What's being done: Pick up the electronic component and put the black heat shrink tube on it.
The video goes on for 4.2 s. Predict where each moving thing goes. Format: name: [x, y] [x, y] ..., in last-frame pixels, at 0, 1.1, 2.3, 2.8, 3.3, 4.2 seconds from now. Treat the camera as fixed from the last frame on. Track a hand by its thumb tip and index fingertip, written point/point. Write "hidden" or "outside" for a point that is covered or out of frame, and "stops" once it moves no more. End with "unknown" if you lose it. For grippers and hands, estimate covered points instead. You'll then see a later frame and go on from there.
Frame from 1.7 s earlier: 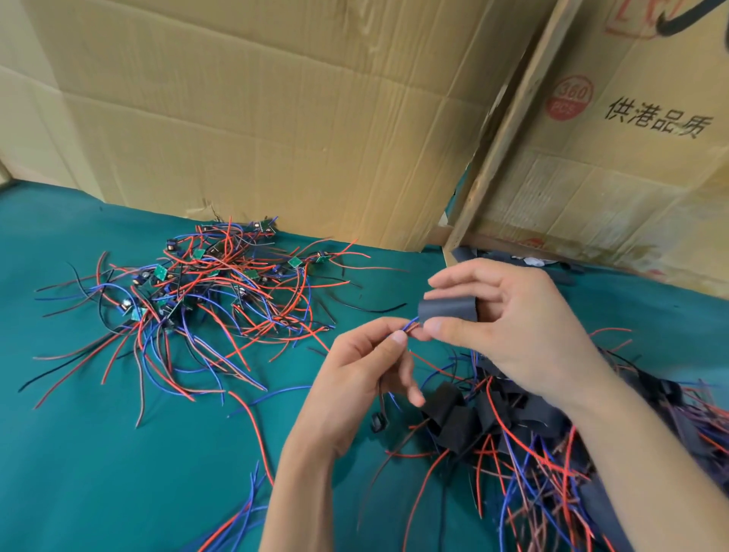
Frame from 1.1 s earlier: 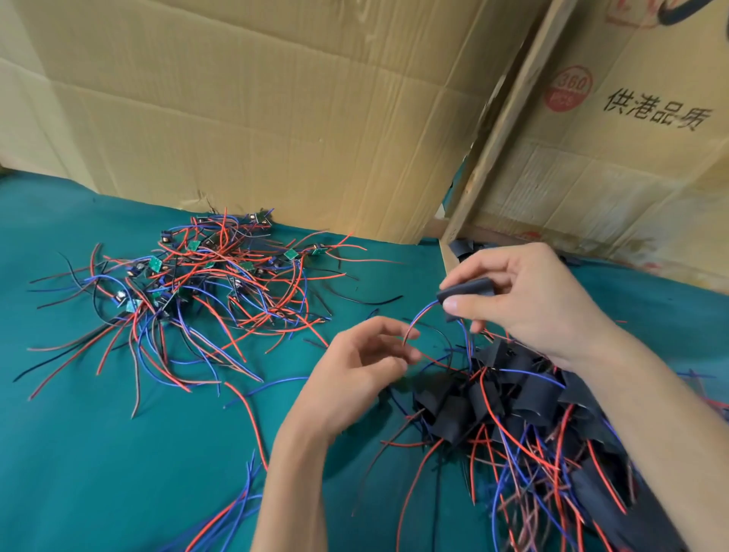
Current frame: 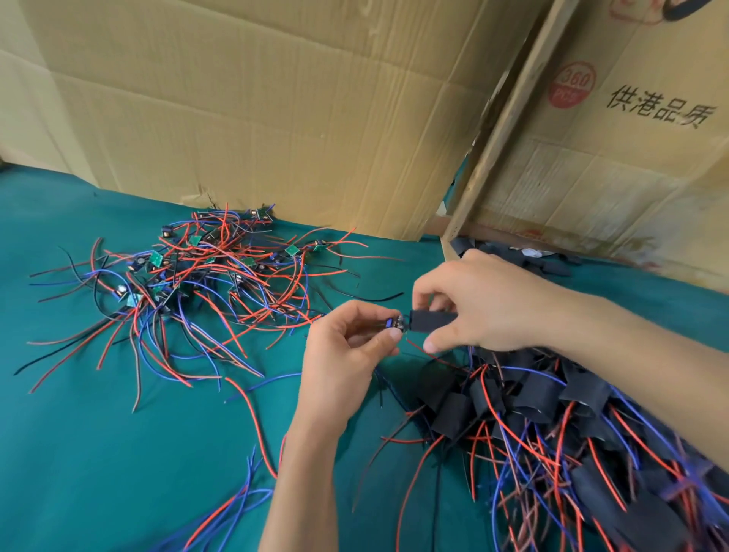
small circuit board with wires: hidden hidden [349, 264] [334, 304] [364, 302] [379, 332]
left hand: [399, 334]/[395, 322] [397, 329]/[394, 319] [300, 322]/[306, 312] [336, 299]/[349, 307] [373, 307]/[356, 302] [372, 325]/[382, 293]
right hand: [417, 351]/[419, 318] [404, 356]/[401, 336] [386, 256]/[385, 243] [374, 339]/[370, 336] [482, 271]/[468, 257] [509, 295]/[520, 288]

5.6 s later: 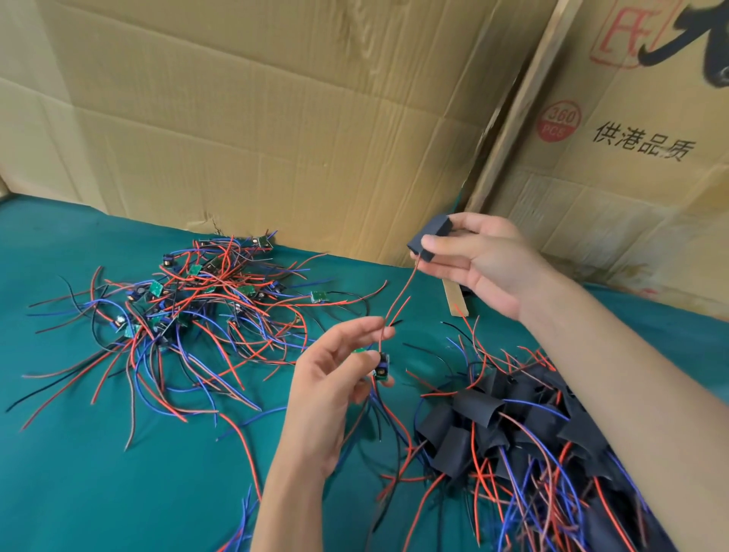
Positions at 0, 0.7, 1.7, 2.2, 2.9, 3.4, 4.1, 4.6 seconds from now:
small circuit board with wires: [382, 366] [376, 348] [401, 341] hidden hidden hidden hidden hidden
black heat shrink tube: [429, 237] [393, 316] [407, 330] hidden hidden hidden hidden hidden
black heat shrink tube: hidden hidden hidden hidden [476, 293] [438, 328] [388, 335] [428, 247]
left hand: [375, 360]/[386, 325] [367, 345]/[371, 342] [391, 349]/[379, 354] [381, 366]/[371, 334] [369, 355]/[364, 343] [370, 351]/[373, 354] [370, 350]/[363, 350] [376, 357]/[370, 355]
right hand: [422, 245]/[427, 231] [388, 334]/[390, 301] [409, 323]/[392, 313] [547, 284]/[555, 293] [473, 305]/[475, 284] [438, 322]/[431, 312] [376, 352]/[375, 328] [418, 249]/[418, 232]

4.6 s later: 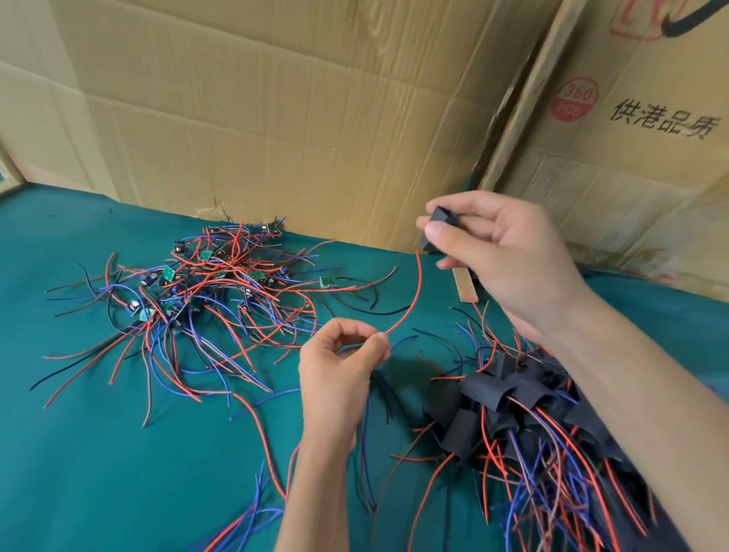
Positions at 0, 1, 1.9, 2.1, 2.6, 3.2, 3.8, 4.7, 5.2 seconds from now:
small circuit board with wires: [377, 345] [388, 322] [388, 326] [390, 331] [396, 335] [400, 335] [537, 337] hidden hidden
black heat shrink tube: [439, 229] [407, 306] [409, 304] [409, 309] [414, 311] [407, 321] [533, 331] hidden hidden
small circuit board with wires: [328, 281] [328, 281] [328, 281] [328, 281] [328, 281] [328, 281] [328, 281] [334, 239] [409, 219]
left hand: [386, 340]/[380, 338] [380, 332]/[375, 314] [382, 335]/[384, 329] [386, 342]/[386, 333] [394, 348]/[393, 339] [393, 345]/[394, 341] [367, 329]/[369, 343] [354, 340]/[359, 333] [360, 313]/[373, 303]
right hand: [429, 231]/[429, 213] [408, 306]/[404, 295] [421, 311]/[404, 277] [420, 316]/[402, 279] [423, 317]/[408, 284] [412, 330]/[405, 302] [512, 310]/[511, 317] [371, 206]/[374, 212] [408, 217]/[398, 232]

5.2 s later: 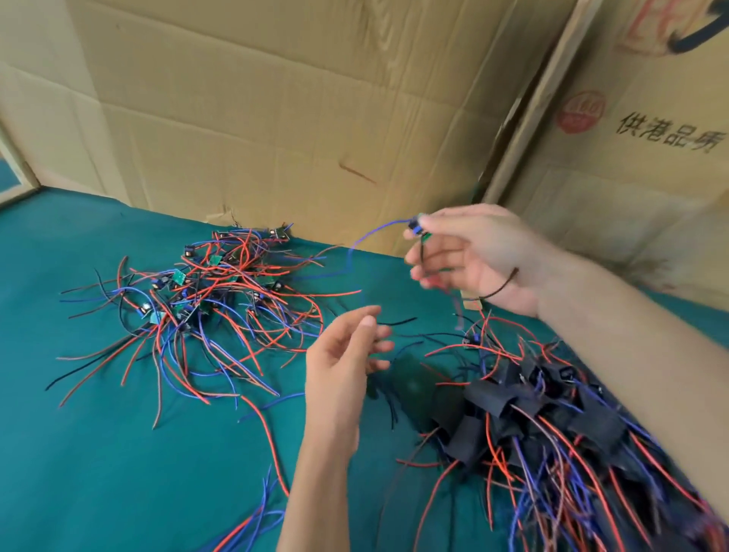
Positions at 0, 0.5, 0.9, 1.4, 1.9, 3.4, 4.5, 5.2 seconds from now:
small circuit board with wires: [418, 228] [394, 341] [393, 373] [383, 392] [394, 388] [380, 385] [385, 376] [392, 384]
black heat shrink tube: hidden hidden hidden [471, 304] [417, 340] [426, 309] [432, 297] [408, 333]
left hand: [367, 319]/[380, 309] [384, 327]/[399, 336] [381, 354]/[391, 335] [374, 339]/[377, 359] [399, 339]/[406, 352] [381, 314]/[404, 342] [391, 329]/[407, 321] [395, 353]/[403, 313]
right hand: [416, 225]/[406, 240] [411, 289]/[417, 307] [472, 290]/[478, 280] [451, 298]/[465, 285] [406, 326]/[393, 325] [414, 296]/[426, 287] [429, 292]/[441, 291] [405, 335]/[417, 321]

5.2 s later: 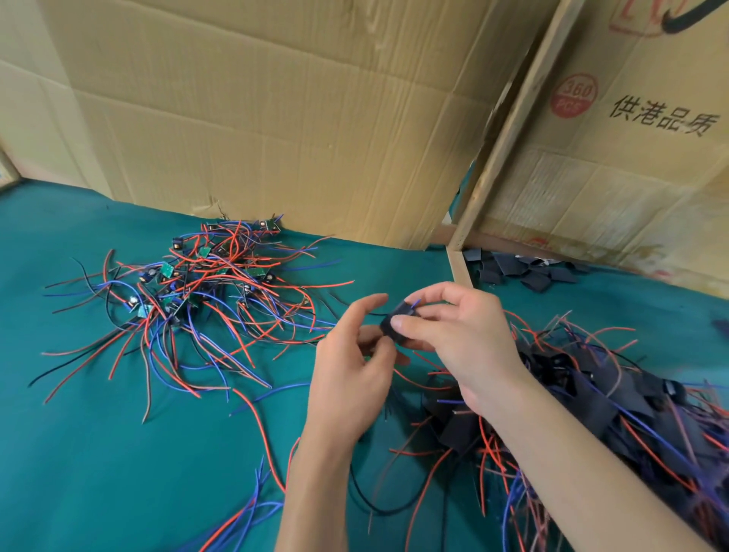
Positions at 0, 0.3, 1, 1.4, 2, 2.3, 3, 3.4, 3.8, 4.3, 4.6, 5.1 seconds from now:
small circuit board with wires: [382, 373] [383, 369] [393, 321] [391, 316] [393, 327] [550, 281] hidden hidden hidden hidden hidden hidden
black heat shrink tube: [399, 322] [452, 267] [408, 289] [412, 295] [397, 320] [552, 280] hidden hidden hidden hidden hidden hidden
small circuit board with wires: hidden hidden hidden hidden hidden hidden [464, 314] [391, 335] [384, 348] [385, 352] [379, 332] [366, 347]
black heat shrink tube: hidden hidden hidden hidden hidden hidden hidden hidden hidden [492, 290] [508, 247] [390, 322]
left hand: [386, 343]/[393, 302] [397, 343]/[397, 339] [391, 333]/[390, 312] [386, 329]/[383, 316] [390, 327]/[383, 320] [387, 322]/[390, 327] [360, 332]/[370, 328] [372, 307]/[408, 318] [377, 326]/[377, 316] [377, 326]/[371, 332] [362, 335]/[374, 315] [366, 326]/[374, 330]
right hand: [395, 324]/[408, 310] [443, 268]/[461, 253] [402, 292]/[420, 285] [394, 298]/[415, 287] [385, 317]/[388, 319] [537, 270]/[530, 286] [459, 336]/[461, 325] [394, 337]/[392, 330] [478, 266]/[465, 260] [495, 294]/[494, 295] [481, 246]/[483, 228] [362, 325]/[373, 318]

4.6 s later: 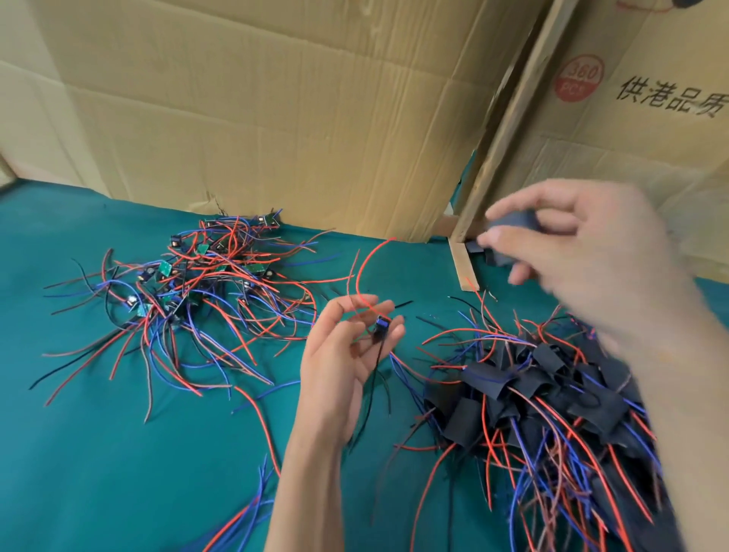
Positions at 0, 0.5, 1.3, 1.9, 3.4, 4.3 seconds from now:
small circuit board with wires: [380, 327] [368, 342] [368, 368] [365, 374] [362, 374] [368, 371]
black heat shrink tube: [511, 237] [391, 316] [384, 325] [367, 320] [425, 281] [392, 312]
left hand: [363, 330]/[375, 309] [367, 321]/[375, 325] [356, 322]/[370, 314] [348, 318]/[363, 310] [349, 315]/[353, 310] [368, 319]/[376, 315]
right hand: [484, 236]/[485, 218] [364, 320]/[374, 312] [372, 340]/[364, 320] [366, 318]/[355, 294] [430, 283]/[435, 263] [394, 314]/[399, 300]

